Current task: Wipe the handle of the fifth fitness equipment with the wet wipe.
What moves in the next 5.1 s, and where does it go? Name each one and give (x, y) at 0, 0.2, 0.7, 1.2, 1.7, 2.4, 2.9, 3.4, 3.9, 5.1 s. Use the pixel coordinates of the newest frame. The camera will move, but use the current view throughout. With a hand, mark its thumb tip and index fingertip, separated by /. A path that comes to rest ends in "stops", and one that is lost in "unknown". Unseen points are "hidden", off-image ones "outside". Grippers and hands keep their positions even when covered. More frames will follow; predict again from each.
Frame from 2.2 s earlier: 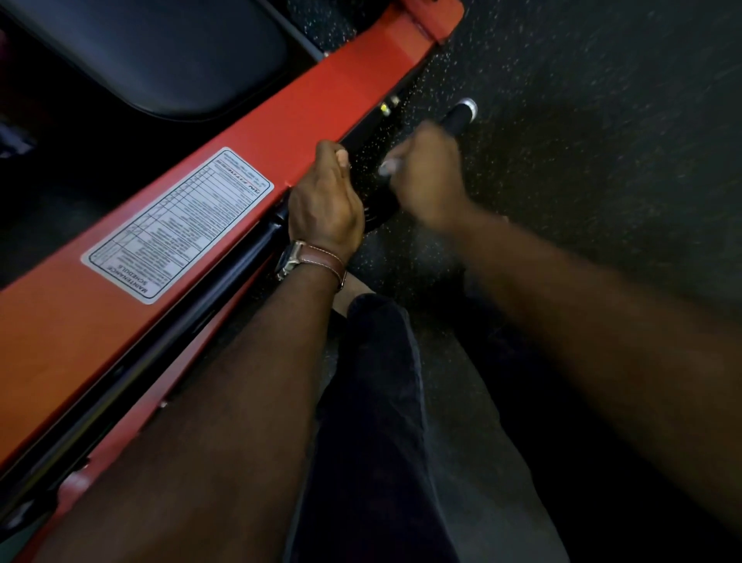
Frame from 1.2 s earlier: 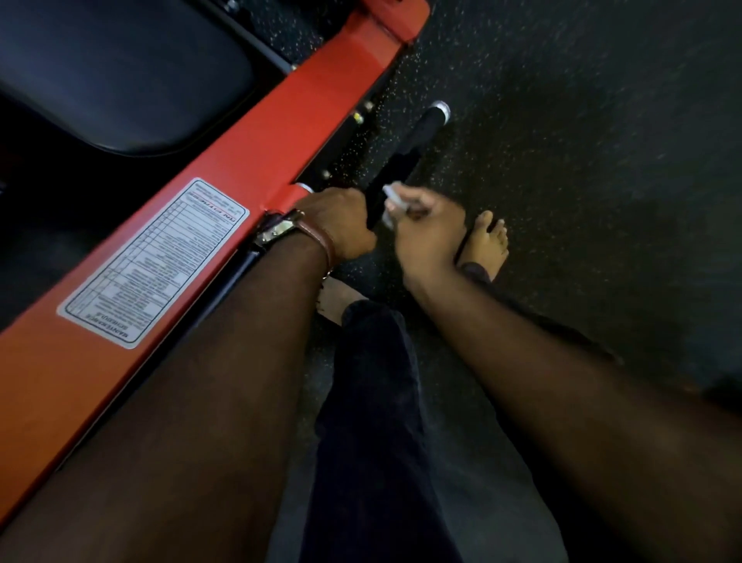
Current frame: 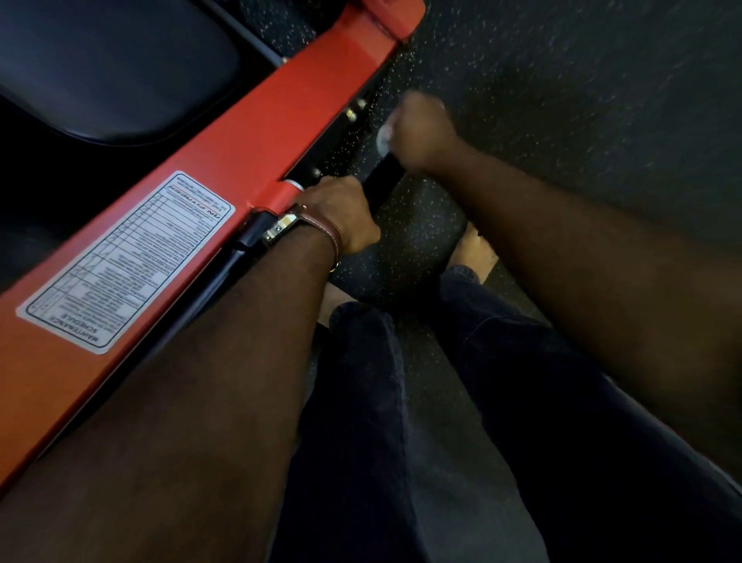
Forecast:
crumpled white wet wipe: (384, 138) (380, 154) (437, 136) (425, 145) (405, 131) (410, 122) (416, 162) (408, 123) (412, 128) (427, 100)
left hand: (363, 229)/(349, 207) (365, 229)/(349, 203) (369, 227)/(353, 200) (372, 222)/(357, 205) (375, 219)/(361, 198) (378, 211)/(361, 189) stops
right hand: (385, 139)/(387, 144) (397, 144)/(390, 146) (421, 150)/(416, 148) (410, 162)/(408, 154) (414, 134)/(411, 125) (409, 132)/(401, 125) (404, 165)/(398, 158) (413, 138)/(407, 123) (413, 129)/(411, 128) (430, 108)/(421, 106)

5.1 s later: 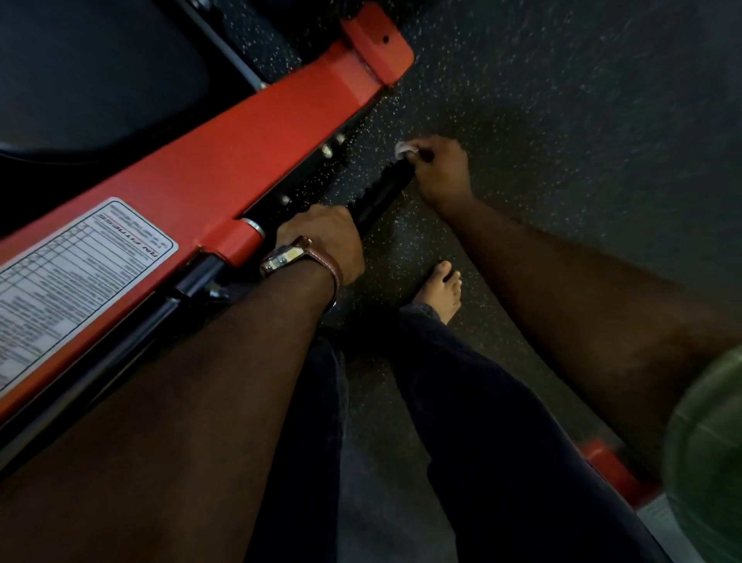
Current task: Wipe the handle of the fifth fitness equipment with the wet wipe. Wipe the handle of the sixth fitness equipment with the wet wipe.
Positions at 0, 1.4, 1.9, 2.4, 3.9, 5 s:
crumpled white wet wipe: (405, 150) (441, 160) hidden hidden hidden hidden
left hand: (343, 255)/(330, 231) (417, 176)/(399, 176) unknown
right hand: (407, 159)/(398, 155) (453, 153)/(433, 157) unknown

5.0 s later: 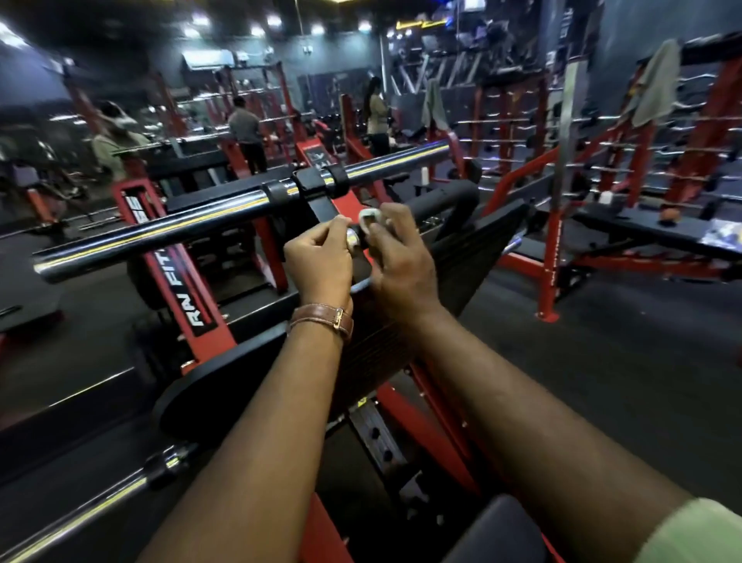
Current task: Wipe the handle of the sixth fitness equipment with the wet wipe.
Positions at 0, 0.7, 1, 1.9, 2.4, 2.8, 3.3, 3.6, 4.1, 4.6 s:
crumpled white wet wipe: (370, 218) (361, 228) (416, 241) (344, 216) (315, 264) (322, 228) (342, 236) (347, 222) (418, 193) (398, 210)
left hand: (345, 220)/(355, 225) (342, 220)/(356, 232) (342, 219)/(355, 229) (340, 216)/(349, 235) (331, 252)/(344, 245) (306, 255)/(320, 253) (317, 258)/(324, 255) (331, 244)/(340, 240) (349, 218)/(355, 247) (393, 231)/(358, 225)
right hand: (372, 247)/(366, 232) (386, 240)/(378, 224) (434, 225)/(424, 224) (361, 225)/(357, 237) (334, 270)/(324, 276) (332, 223)/(344, 228) (342, 256)/(344, 253) (355, 203)/(370, 224) (418, 202)/(405, 194) (412, 231)/(394, 204)

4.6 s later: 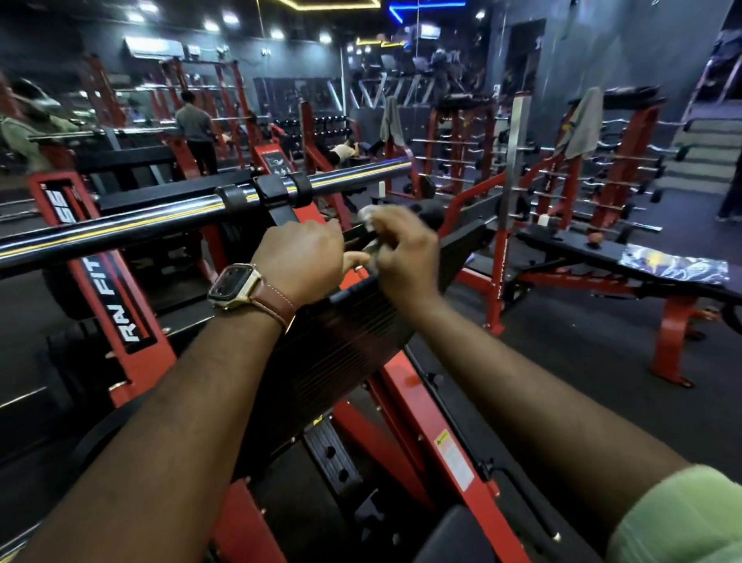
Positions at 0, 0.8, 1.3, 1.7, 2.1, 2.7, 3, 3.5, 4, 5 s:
crumpled white wet wipe: (369, 226) (438, 218) (397, 246) (395, 259) (415, 206) (430, 194) (430, 196) (435, 230) (428, 234) (448, 200)
left hand: (364, 248)/(328, 239) (355, 236)/(358, 232) (358, 255)/(360, 232) (352, 251)/(358, 232) (361, 241)/(366, 219) (370, 238)/(374, 218) (373, 238)/(375, 219) (372, 240)/(374, 220) (374, 243)/(377, 223) (377, 239)/(382, 227)
right hand: (383, 248)/(365, 219) (439, 213)/(432, 206) (396, 244)/(384, 230) (393, 255)/(399, 238) (418, 214)/(413, 202) (434, 200)/(424, 193) (439, 206)/(429, 200) (444, 220)/(445, 208) (422, 243)/(415, 247) (446, 206)/(447, 193)

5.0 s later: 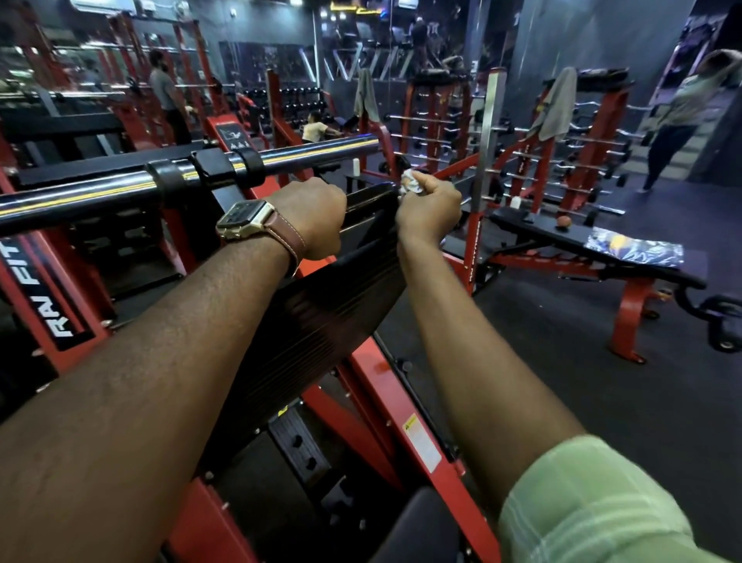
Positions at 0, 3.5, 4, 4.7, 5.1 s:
crumpled white wet wipe: (410, 183) hidden (370, 182) hidden hidden
left hand: (327, 228)/(332, 213) (347, 216)/(355, 204) (350, 218)/(351, 204) (352, 217)/(352, 202) (340, 228)/(317, 208)
right hand: (408, 190)/(409, 175) (380, 217)/(383, 214) (391, 185)/(386, 202) (407, 193)/(396, 205) (402, 194)/(388, 189)

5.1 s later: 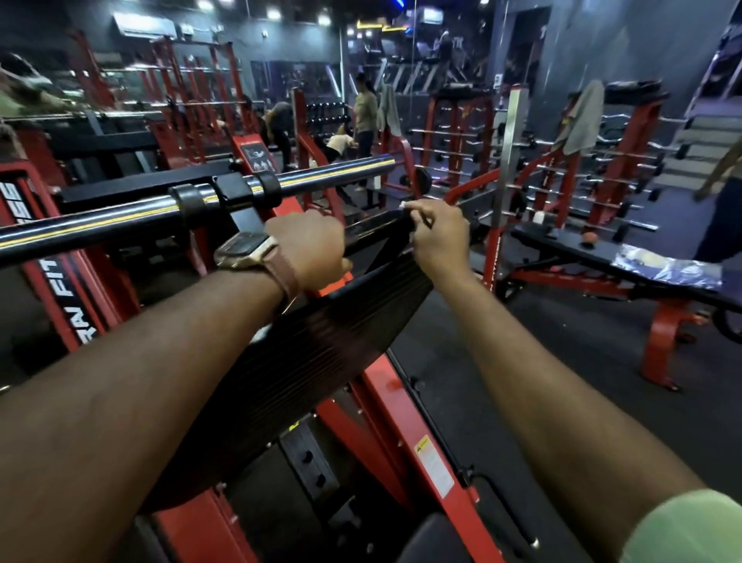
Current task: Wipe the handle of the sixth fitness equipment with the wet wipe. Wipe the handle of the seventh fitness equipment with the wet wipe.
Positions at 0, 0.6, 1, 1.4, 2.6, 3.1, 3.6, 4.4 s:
crumpled white wet wipe: hidden (414, 223) (399, 200) (363, 207) (317, 244) (424, 452) hidden hidden
left hand: (348, 255)/(326, 234) (333, 256)/(313, 242) (333, 256)/(313, 243) (331, 258)/(317, 247) (312, 253)/(290, 249) (358, 423)/(353, 412) unknown
right hand: (412, 221)/(397, 215) (416, 212)/(410, 233) (406, 193)/(406, 215) (387, 225)/(379, 214) (321, 281)/(309, 246) (431, 442)/(428, 413) unknown

